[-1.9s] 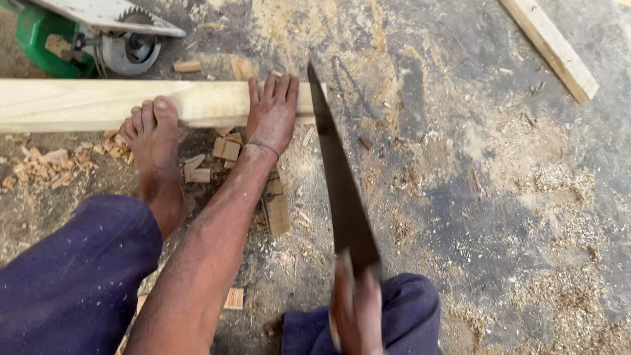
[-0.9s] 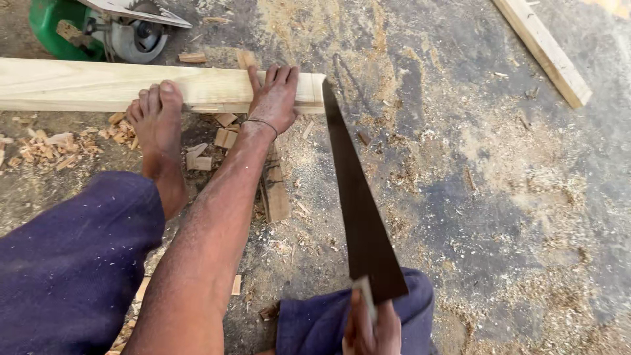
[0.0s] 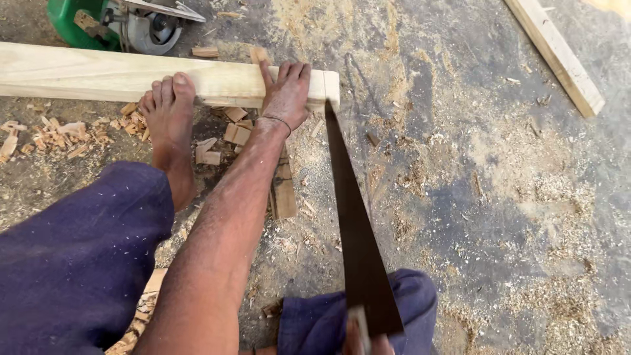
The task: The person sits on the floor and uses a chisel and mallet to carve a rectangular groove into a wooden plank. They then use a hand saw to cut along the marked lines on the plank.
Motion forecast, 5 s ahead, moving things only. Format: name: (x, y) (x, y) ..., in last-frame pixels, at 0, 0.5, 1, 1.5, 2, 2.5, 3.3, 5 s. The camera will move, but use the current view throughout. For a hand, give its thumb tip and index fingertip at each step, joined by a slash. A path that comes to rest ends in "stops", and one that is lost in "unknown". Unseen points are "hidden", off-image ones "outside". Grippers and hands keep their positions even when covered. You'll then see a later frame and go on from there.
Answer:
hand saw with white handle: (363, 256) (408, 251) (406, 246) (396, 241) (396, 240) (368, 194) (358, 178) (359, 181)
long pale wooden plank with mortises: (170, 80) (170, 80) (178, 77) (186, 94) (188, 96) (185, 96) (178, 94) (172, 93)
left hand: (306, 109)/(307, 64) (306, 116)/(295, 80) (292, 84)/(296, 66) (308, 119)/(304, 83) (312, 125)/(303, 86) (313, 124)/(310, 75) (313, 120)/(315, 74) (310, 119)/(312, 74)
right hand: (352, 299)/(364, 279) (407, 299)/(396, 291) (400, 295)/(389, 293) (392, 293)/(385, 297) (392, 291)/(386, 292) (359, 255)/(355, 262) (355, 230)/(346, 234) (353, 234)/(354, 215)

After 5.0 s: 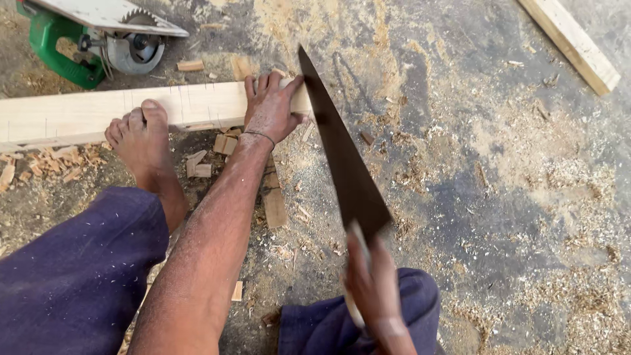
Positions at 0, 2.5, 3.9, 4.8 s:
hand saw with white handle: (353, 182) (351, 206) (354, 212) (320, 86)
left hand: (302, 122)/(300, 77) (301, 121)/(298, 75) (275, 106)/(280, 71) (276, 97)/(280, 62)
right hand: (351, 238)/(350, 218) (346, 260)/(342, 261) (352, 277)/(350, 276) (325, 149)/(322, 145)

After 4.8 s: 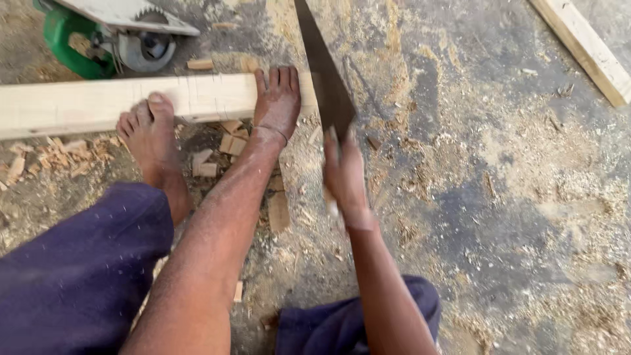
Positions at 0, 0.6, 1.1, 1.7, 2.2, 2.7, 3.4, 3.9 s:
hand saw with white handle: (329, 89) (373, 233) (347, 229) (335, 95) (369, 248) (368, 203) (364, 187) (362, 201)
right hand: (331, 152)/(328, 147) (381, 301)/(380, 285) (348, 289)/(346, 292) (345, 158)/(335, 126) (370, 308)/(369, 299) (367, 265)/(362, 274) (362, 246)/(364, 239) (366, 273)/(368, 259)

